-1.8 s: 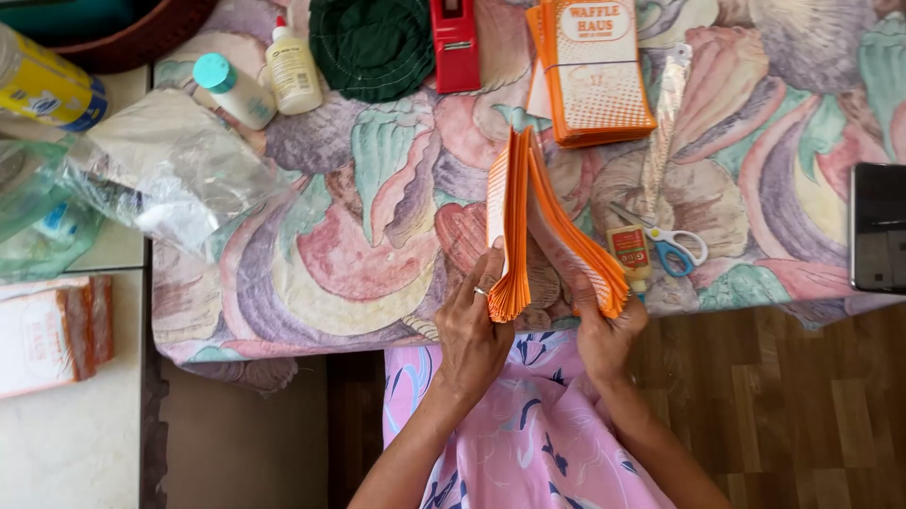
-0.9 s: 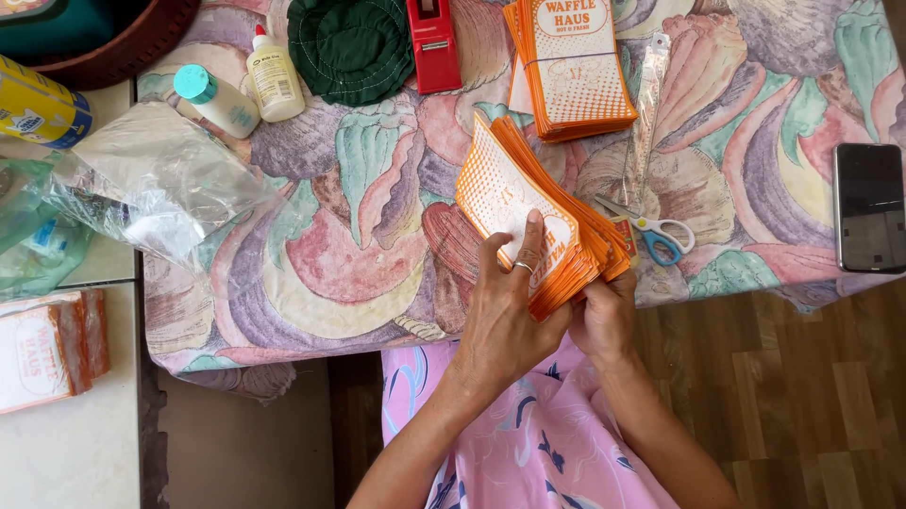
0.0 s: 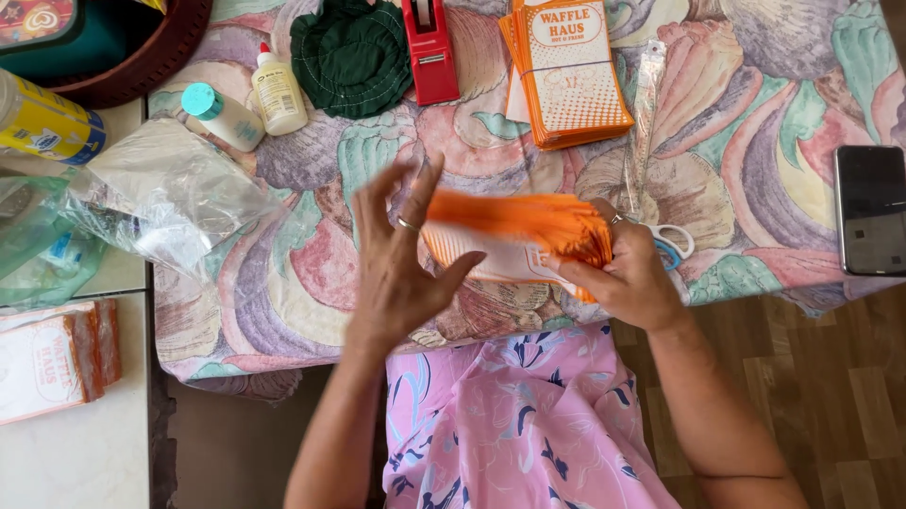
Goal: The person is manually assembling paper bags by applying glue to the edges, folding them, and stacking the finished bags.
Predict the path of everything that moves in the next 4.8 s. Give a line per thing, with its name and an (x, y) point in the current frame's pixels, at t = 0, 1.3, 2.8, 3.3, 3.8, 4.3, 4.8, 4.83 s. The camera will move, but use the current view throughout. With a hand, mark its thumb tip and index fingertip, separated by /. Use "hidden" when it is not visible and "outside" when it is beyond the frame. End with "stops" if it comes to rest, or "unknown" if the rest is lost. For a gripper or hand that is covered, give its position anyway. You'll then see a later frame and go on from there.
stack of orange and white paper bags: (515, 238) (442, 175) (446, 191) stops
single Waffle Haus paper bag: hidden hidden (463, 279) (470, 281) (493, 278) (509, 274) stops
left hand: (479, 250)/(437, 157) (486, 247)/(474, 150) (499, 273)/(481, 293) (502, 313)/(502, 294) (449, 301)/(459, 298) (446, 300)/(447, 301) (451, 310)/(454, 296) (451, 310)/(455, 296)
right hand: (552, 263)/(558, 229) (500, 218)/(489, 166) (595, 263)/(629, 240) (566, 280)/(568, 277) (503, 342)/(496, 318) (468, 358)/(450, 336) (471, 350)/(457, 328) (471, 350)/(458, 328)

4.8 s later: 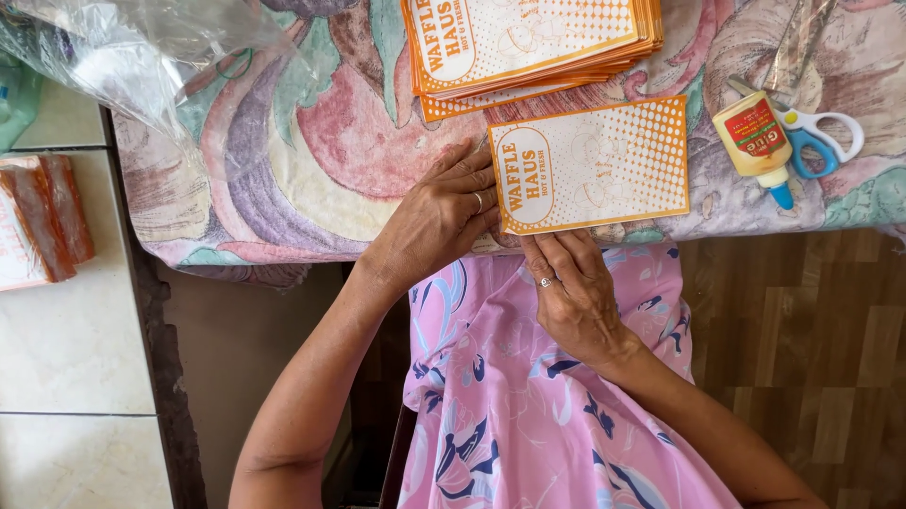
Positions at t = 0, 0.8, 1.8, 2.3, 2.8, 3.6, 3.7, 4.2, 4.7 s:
left hand: (514, 207)/(520, 188) (522, 222)/(526, 188) (518, 228)/(512, 116) (518, 230)/(507, 117) (513, 228)/(509, 118) (522, 218)/(507, 144) (522, 218)/(504, 143) (535, 229)/(519, 156) (577, 212)/(575, 157)
right hand: (530, 259)/(518, 231) (535, 256)/(516, 234) (632, 247)/(648, 207) (620, 254)/(634, 212) (621, 252)/(606, 220) (643, 253)/(652, 210) (687, 253)/(696, 205) (634, 259)/(627, 222) (676, 224)/(669, 187)

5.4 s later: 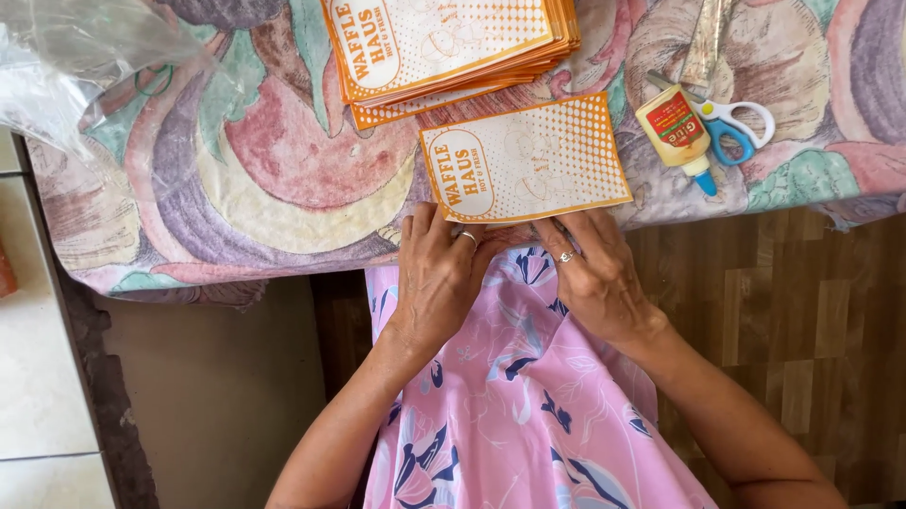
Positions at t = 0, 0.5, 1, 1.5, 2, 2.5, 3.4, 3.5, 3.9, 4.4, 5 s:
left hand: (503, 240)/(486, 223) (482, 235)/(475, 235) (437, 208)/(450, 206) (452, 218)/(458, 201) (453, 226)/(457, 203) (451, 225)/(453, 206) (443, 233)/(430, 256) (441, 235)/(430, 256) (439, 234)/(432, 254) (445, 226)/(449, 218) (459, 227)/(453, 158)
right hand: (544, 234)/(527, 211) (518, 253)/(500, 230) (481, 258)/(451, 234) (485, 259)/(451, 234) (482, 259)/(452, 235) (547, 256)/(544, 218) (570, 250)/(563, 218) (591, 246)/(597, 205) (560, 276)/(543, 260) (489, 260)/(468, 233) (562, 258)/(546, 223)

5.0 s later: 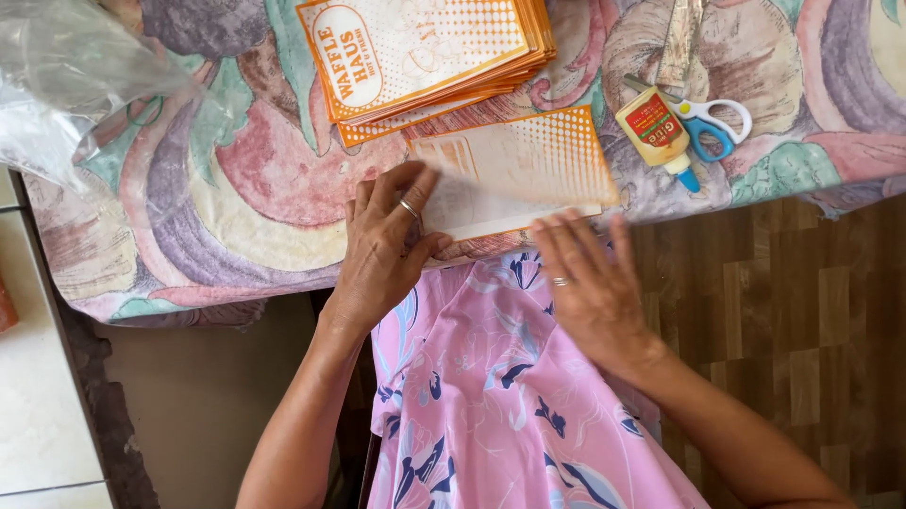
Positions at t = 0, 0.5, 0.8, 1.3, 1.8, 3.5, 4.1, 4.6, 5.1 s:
single Waffle Haus paper bag: (512, 175) (518, 178) (535, 162) (518, 149) (516, 135) (504, 130) (511, 133) (509, 136) (499, 158)
glue bottle with blue tip: (655, 131) (655, 131) (651, 127) (802, 117) (699, 108) hidden (662, 115) (744, 109) (775, 118)
left hand: (449, 236)/(438, 170) (493, 228)/(433, 200) (484, 211)/(437, 190) (523, 202)/(546, 189) (565, 171)/(557, 121) (564, 186)/(560, 109) (561, 183)/(560, 105) (562, 184)/(558, 103) (553, 190)/(541, 117)
right hand: (552, 262)/(533, 228) (673, 202)/(661, 182) (636, 153)/(681, 99) (777, 123)/(838, 80) (677, 108)/(727, 89) unknown

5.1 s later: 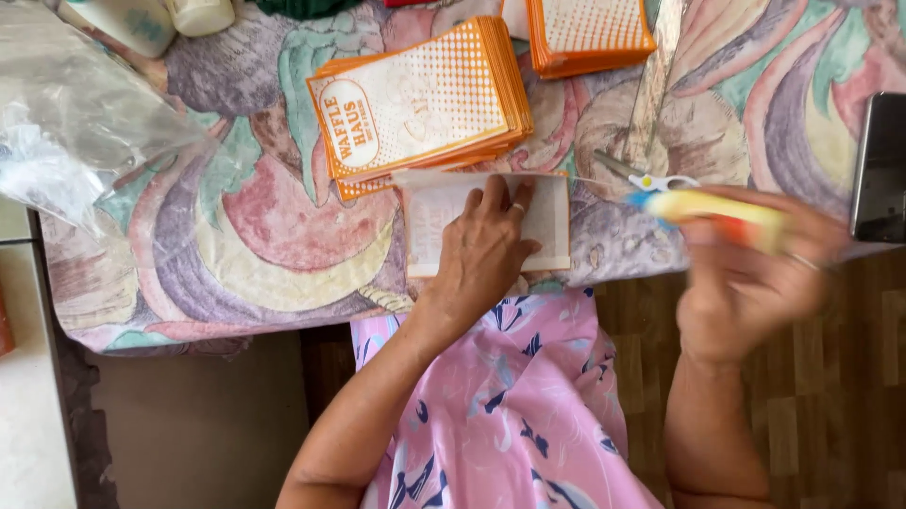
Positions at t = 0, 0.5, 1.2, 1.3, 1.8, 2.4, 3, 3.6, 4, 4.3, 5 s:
single Waffle Haus paper bag: (487, 218) (488, 216) (487, 218) (488, 218) (488, 216) (484, 215) (483, 186) (470, 229) (481, 226) stops
glue bottle with blue tip: (715, 218) (613, 210) (606, 220) (609, 187) (609, 239) (589, 269) (392, 301) (612, 204) (590, 216) stops
left hand: (536, 248)/(526, 185) (534, 248)/(524, 178) (535, 250)/(525, 178) (535, 252)/(526, 178) (538, 253)/(525, 177) (503, 228)/(512, 208) (483, 193)/(496, 222) (411, 295)/(398, 292) (426, 279)/(435, 271) stops
right hand: (724, 230)/(775, 220) (607, 209)/(643, 190) (611, 222)/(638, 208) (611, 185)/(635, 174) (609, 236)/(640, 223) (596, 260)/(625, 250) (452, 281)/(475, 258) (622, 213)/(664, 168) (553, 263)/(541, 265) (552, 261)/(540, 259) (552, 262)/(542, 257)

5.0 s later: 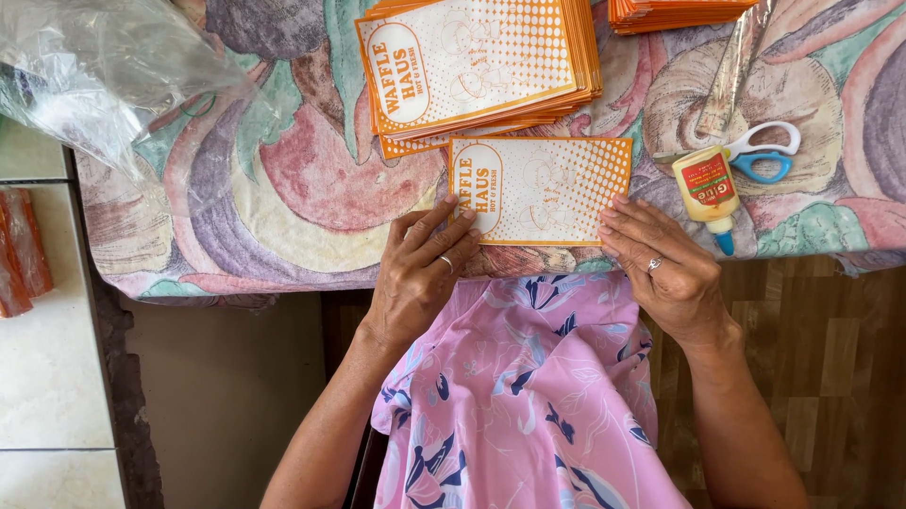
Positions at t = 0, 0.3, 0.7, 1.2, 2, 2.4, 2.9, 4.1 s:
single Waffle Haus paper bag: (539, 191) (539, 192) (538, 192) (540, 192) (538, 194) (537, 193) (532, 195) (524, 218)
left hand: (474, 247)/(480, 238) (472, 245)/(478, 237) (470, 243)/(475, 231) (466, 245)/(474, 232) (470, 249)/(466, 229) (531, 250)/(531, 246) (496, 195)/(504, 138) (454, 263)/(457, 249)
right hand: (606, 241)/(595, 235) (604, 239)/(596, 234) (603, 240)/(596, 235) (605, 246)/(603, 243) (612, 244)/(606, 165) (613, 245)/(613, 149) (612, 248)/(605, 151) (567, 220)/(559, 175)

